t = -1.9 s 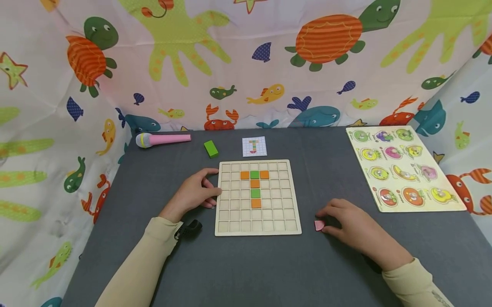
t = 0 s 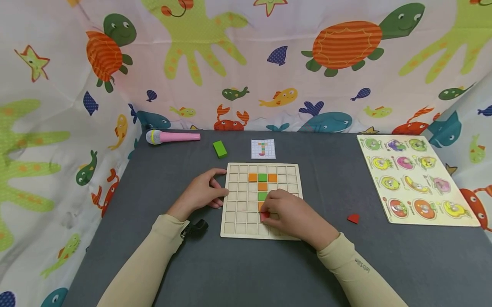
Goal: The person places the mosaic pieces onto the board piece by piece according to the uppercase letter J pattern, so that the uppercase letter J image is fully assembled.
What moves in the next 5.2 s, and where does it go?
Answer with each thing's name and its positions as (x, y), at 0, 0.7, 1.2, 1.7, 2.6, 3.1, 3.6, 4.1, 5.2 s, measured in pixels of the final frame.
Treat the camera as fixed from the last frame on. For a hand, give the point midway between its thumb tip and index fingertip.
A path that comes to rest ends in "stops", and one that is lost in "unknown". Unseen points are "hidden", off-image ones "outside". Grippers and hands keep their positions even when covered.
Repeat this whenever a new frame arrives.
red quarter-circle mosaic piece: (354, 218) (354, 218) (354, 218) (354, 218) (354, 218) (354, 218) (348, 218) (336, 215) (252, 215)
right hand: (265, 218) (264, 218) (265, 216) (266, 215) (325, 218) (358, 225) (348, 222) (337, 218) (254, 216)

